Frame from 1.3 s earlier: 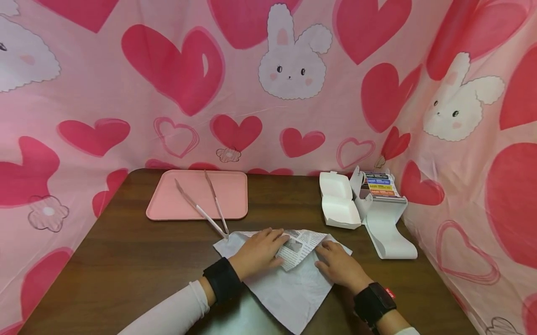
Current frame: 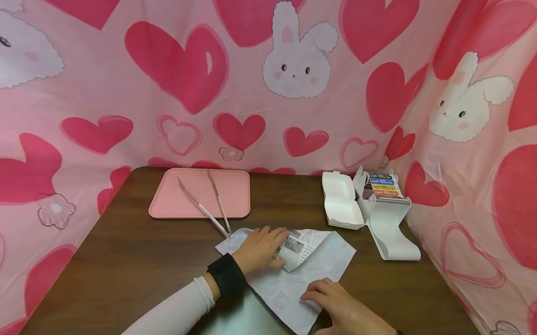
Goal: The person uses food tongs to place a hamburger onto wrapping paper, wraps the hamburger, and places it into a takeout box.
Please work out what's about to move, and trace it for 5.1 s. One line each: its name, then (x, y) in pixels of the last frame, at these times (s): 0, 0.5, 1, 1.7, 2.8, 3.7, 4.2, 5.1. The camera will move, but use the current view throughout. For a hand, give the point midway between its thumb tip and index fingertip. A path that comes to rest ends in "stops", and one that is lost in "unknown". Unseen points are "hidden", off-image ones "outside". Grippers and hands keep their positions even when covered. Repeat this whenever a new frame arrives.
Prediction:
newsprint-patterned hamburger wrapping paper: (291, 274) (291, 265) (291, 261) (289, 260) (290, 262) (291, 266) stops
left hand: (283, 251) (284, 254) (281, 250) (279, 244) (284, 259) (277, 267) (276, 269) (285, 272)
right hand: (303, 320) (305, 309) (301, 257) (296, 238) (294, 244) (296, 271) stops

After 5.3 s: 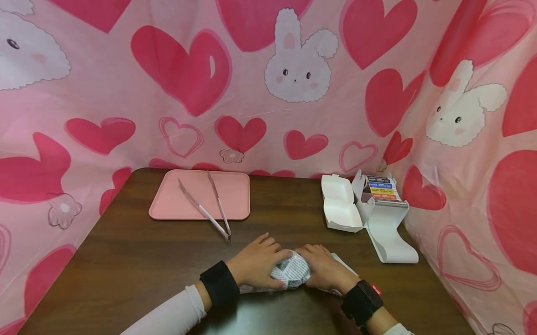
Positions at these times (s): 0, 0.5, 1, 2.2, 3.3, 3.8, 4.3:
left hand: (286, 273) (286, 274) (286, 274) (286, 273) (283, 268) (285, 265) (274, 271)
right hand: (296, 270) (319, 259) (346, 267) (315, 251) (287, 261) (282, 262) (282, 262)

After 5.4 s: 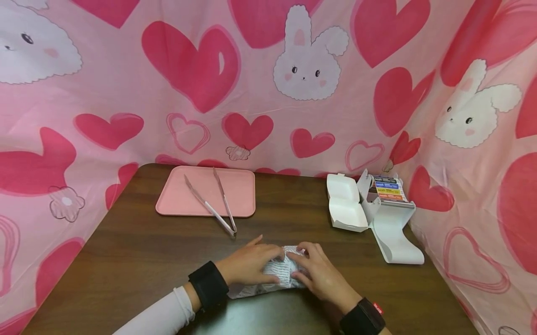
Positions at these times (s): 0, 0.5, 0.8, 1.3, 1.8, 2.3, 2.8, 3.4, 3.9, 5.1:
newsprint-patterned hamburger wrapping paper: (282, 270) (276, 272) (279, 272) (282, 269) (285, 265) (283, 265) (284, 262) (283, 260) (281, 254) (287, 255)
left hand: (278, 272) (271, 260) (269, 261) (266, 265) (273, 292) (273, 323) (273, 306) (278, 312) (290, 300) (285, 249)
right hand: (285, 267) (288, 260) (288, 256) (286, 254) (286, 254) (286, 255) (286, 255) (286, 255) (285, 256) (296, 270)

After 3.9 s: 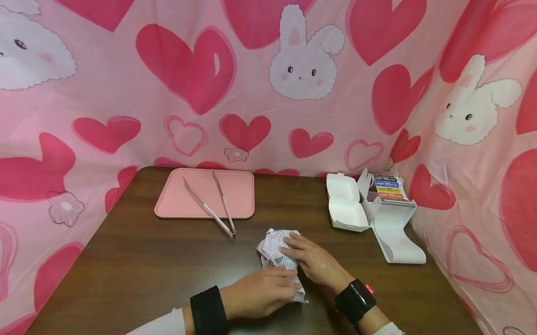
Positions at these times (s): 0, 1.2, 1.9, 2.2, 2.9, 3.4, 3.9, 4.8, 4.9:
left hand: (289, 302) (284, 250) (282, 249) (281, 241) (283, 266) stops
right hand: (284, 257) (295, 272) (297, 268) (296, 264) (298, 263) (300, 264) (301, 263) (369, 243) (378, 243)

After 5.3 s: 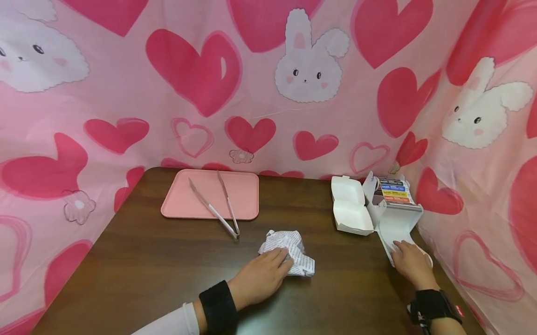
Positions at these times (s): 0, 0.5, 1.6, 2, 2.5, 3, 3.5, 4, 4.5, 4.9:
label roll with white backing strip: (399, 232) (402, 234) (405, 235) (404, 235) (403, 236) (396, 236) (387, 237) stops
purple label sticker: hidden hidden (402, 206) (402, 206) (402, 206) (402, 206) (396, 207) (392, 206) (413, 203) (352, 210)
right hand: (394, 249) (393, 262) (399, 270) stops

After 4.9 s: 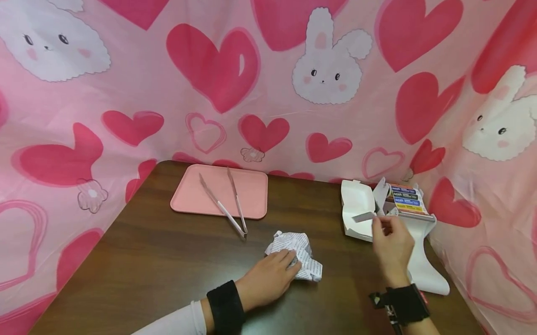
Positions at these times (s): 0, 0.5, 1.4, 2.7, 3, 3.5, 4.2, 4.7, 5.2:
newsprint-patterned hamburger wrapping paper: (295, 254) (295, 255) (280, 247) (294, 255) stops
purple label sticker: (364, 217) (310, 236) (286, 241) (292, 241) stops
right hand: (378, 219) (313, 239) (281, 244) (301, 248) (304, 251) (302, 250) (296, 253) (340, 233) (356, 240)

